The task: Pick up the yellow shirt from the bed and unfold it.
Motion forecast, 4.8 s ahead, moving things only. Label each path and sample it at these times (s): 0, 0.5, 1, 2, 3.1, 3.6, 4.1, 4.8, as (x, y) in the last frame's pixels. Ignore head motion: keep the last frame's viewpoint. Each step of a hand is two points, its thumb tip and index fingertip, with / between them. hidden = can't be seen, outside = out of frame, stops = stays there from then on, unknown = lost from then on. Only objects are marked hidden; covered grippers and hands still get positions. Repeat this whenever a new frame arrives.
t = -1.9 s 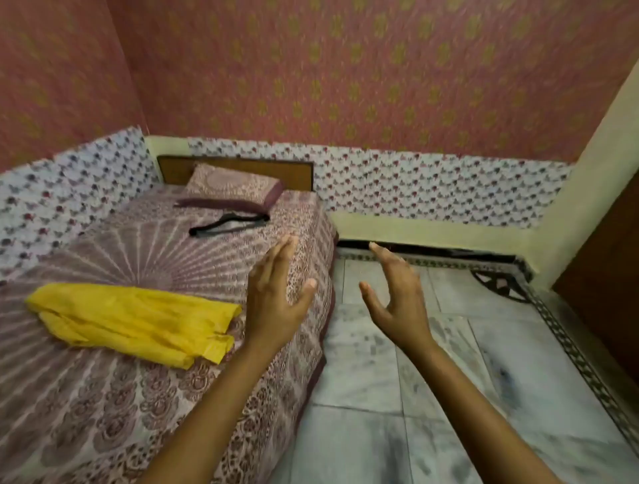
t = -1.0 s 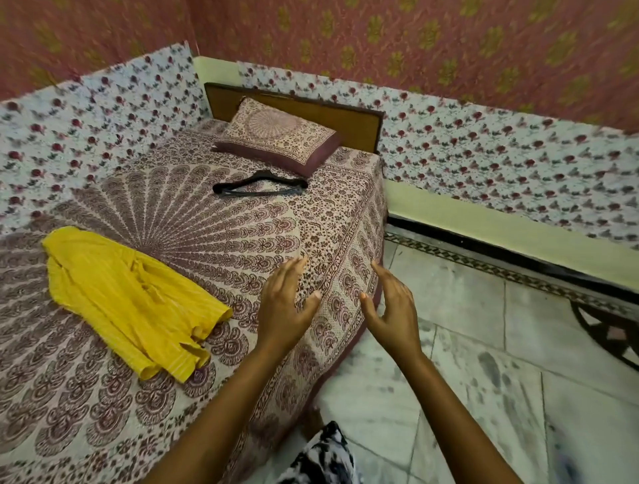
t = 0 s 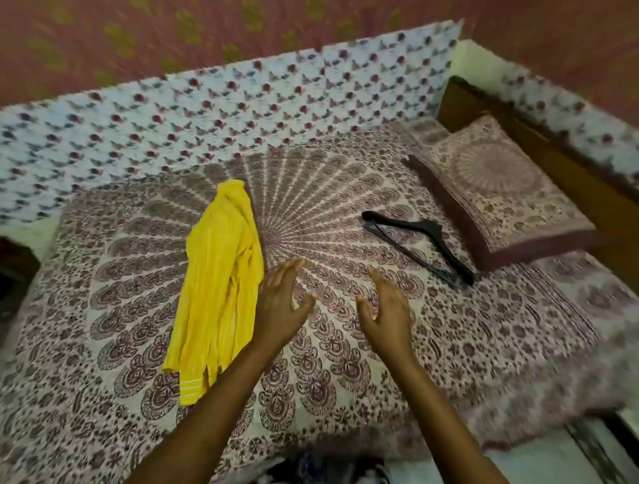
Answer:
yellow striped shirt: (218, 284) (218, 284) (218, 284) (251, 262) (187, 185) outside outside (263, 221)
left hand: (313, 291)/(302, 259) (217, 225)/(208, 213) (197, 210)/(192, 209) (208, 200)/(203, 203) (110, 51)/(92, 43) unknown
right hand: (358, 294)/(372, 267) (256, 224)/(267, 211) (220, 213)/(226, 208) (270, 182)/(278, 186) (221, 53)/(214, 51) outside unknown

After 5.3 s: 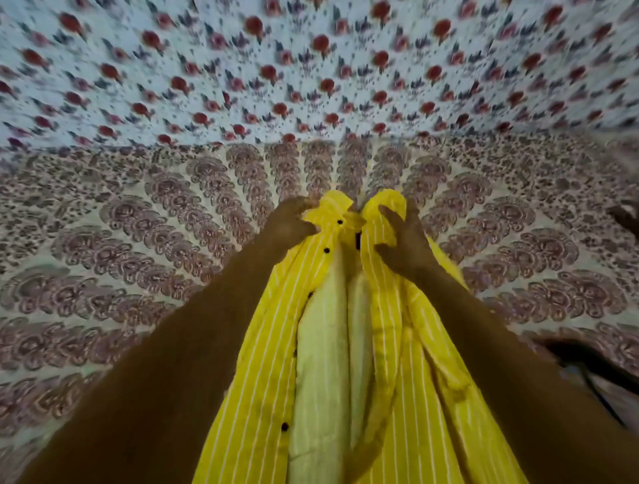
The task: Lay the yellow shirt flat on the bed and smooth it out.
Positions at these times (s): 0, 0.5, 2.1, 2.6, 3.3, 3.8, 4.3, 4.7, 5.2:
yellow striped shirt: (354, 399) (362, 415) (364, 412) (360, 443) outside outside outside outside (359, 465)
left hand: (321, 229)/(319, 206) (244, 340)/(248, 339) (129, 424)/(135, 407) outside outside outside outside outside outside/(226, 479)
right hand: (379, 245)/(384, 207) (282, 335)/(299, 347) (327, 430)/(341, 399) (254, 473)/(263, 447) (170, 452)/(193, 440) outside outside outside outside

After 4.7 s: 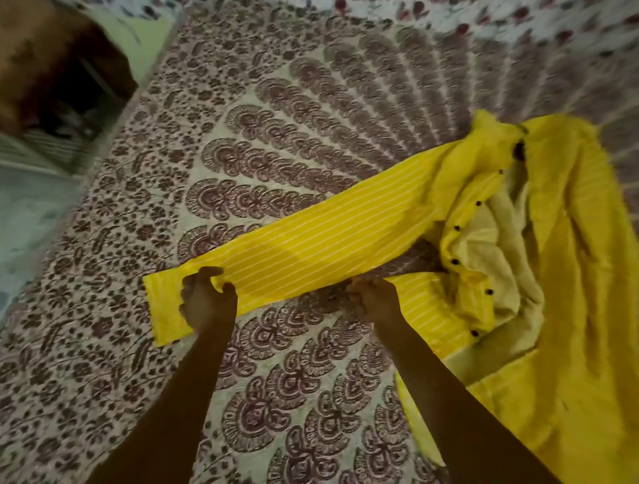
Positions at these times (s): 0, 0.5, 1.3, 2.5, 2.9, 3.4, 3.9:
yellow striped shirt: (509, 279) (536, 282) (528, 277) (501, 306) (491, 303) (491, 303) (490, 267)
left hand: (224, 284)/(219, 273) (400, 312)/(404, 283) (411, 405)/(410, 355) (330, 455)/(326, 452) (351, 368)/(343, 366) (415, 181)/(417, 182) (442, 176)/(435, 156)
right hand: (349, 282)/(347, 286) (456, 306)/(471, 307) (563, 378)/(547, 373) outside (505, 402)/(519, 412) (507, 208)/(509, 200) (501, 144)/(504, 152)

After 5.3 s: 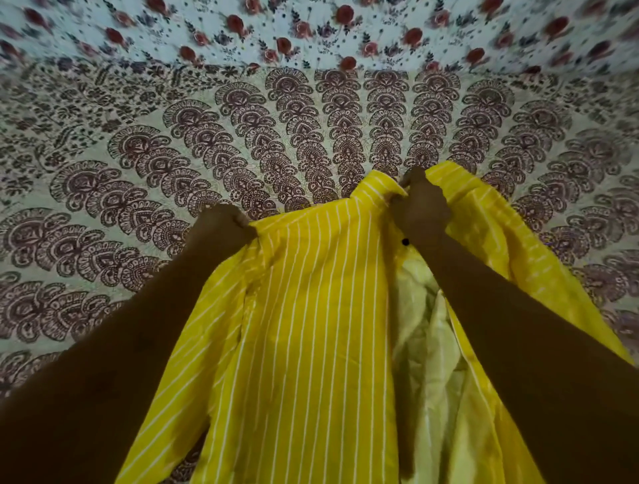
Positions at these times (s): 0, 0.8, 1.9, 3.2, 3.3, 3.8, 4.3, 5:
yellow striped shirt: (394, 399) (417, 475) outside (403, 433) (405, 440) outside outside outside
left hand: (252, 231)/(247, 226) (209, 425)/(220, 406) (190, 457)/(193, 441) (281, 232)/(288, 232) (291, 273)/(297, 272) outside outside outside
right hand: (392, 193)/(406, 182) (381, 398)/(378, 367) (410, 313)/(412, 338) (390, 239)/(422, 208) (390, 283)/(414, 247) outside outside outside

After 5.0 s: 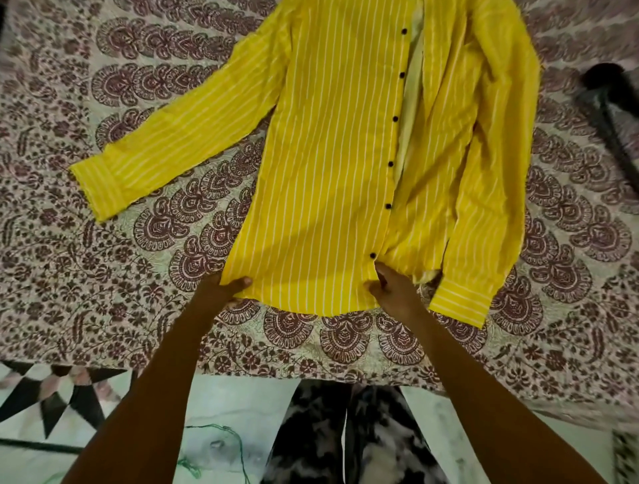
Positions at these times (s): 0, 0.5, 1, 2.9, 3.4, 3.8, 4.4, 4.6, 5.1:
yellow striped shirt: (384, 135) (393, 133) (403, 133) (380, 126) (373, 138) (409, 105) (417, 105) (418, 101) (405, 112)
left hand: (252, 280)/(246, 275) (248, 283)/(226, 267) (401, 173)/(394, 166) outside outside (528, 74)/(526, 79) (495, 165)/(493, 163) (436, 164)/(436, 165) (388, 220)/(363, 211)
right hand: (367, 284)/(371, 268) (384, 287)/(387, 294) (501, 199)/(512, 191) outside outside (543, 135)/(560, 121) (590, 216)/(599, 219) (531, 192)/(537, 183) (509, 242)/(502, 218)

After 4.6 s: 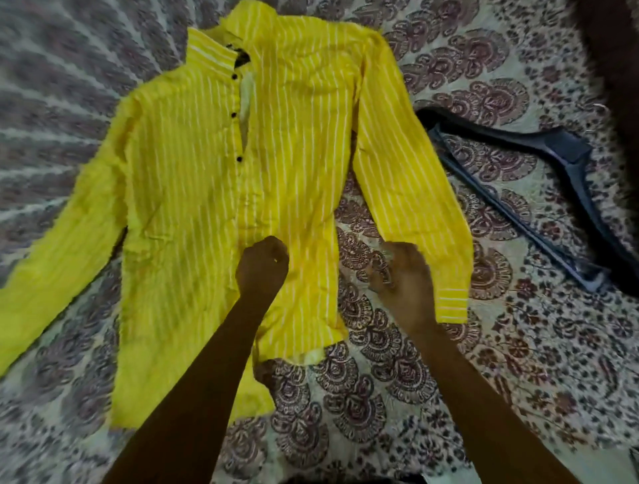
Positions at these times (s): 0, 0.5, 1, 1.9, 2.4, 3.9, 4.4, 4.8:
yellow striped shirt: (240, 200) (231, 213) (227, 228) (234, 237) (228, 240) (247, 198) (242, 220) (238, 226)
left hand: (282, 252)/(285, 250) (257, 315)/(235, 308) (223, 335)/(226, 334) (252, 390)/(238, 396) (230, 285)/(224, 284) (199, 62)/(204, 51) (230, 212)/(246, 206) (260, 271)/(246, 281)
right hand: (368, 267)/(384, 246) (371, 315)/(359, 291) (366, 333)/(373, 305) (391, 394)/(398, 365) (310, 295)/(313, 281) (239, 80)/(239, 72) (271, 241)/(278, 210) (286, 363)/(293, 314)

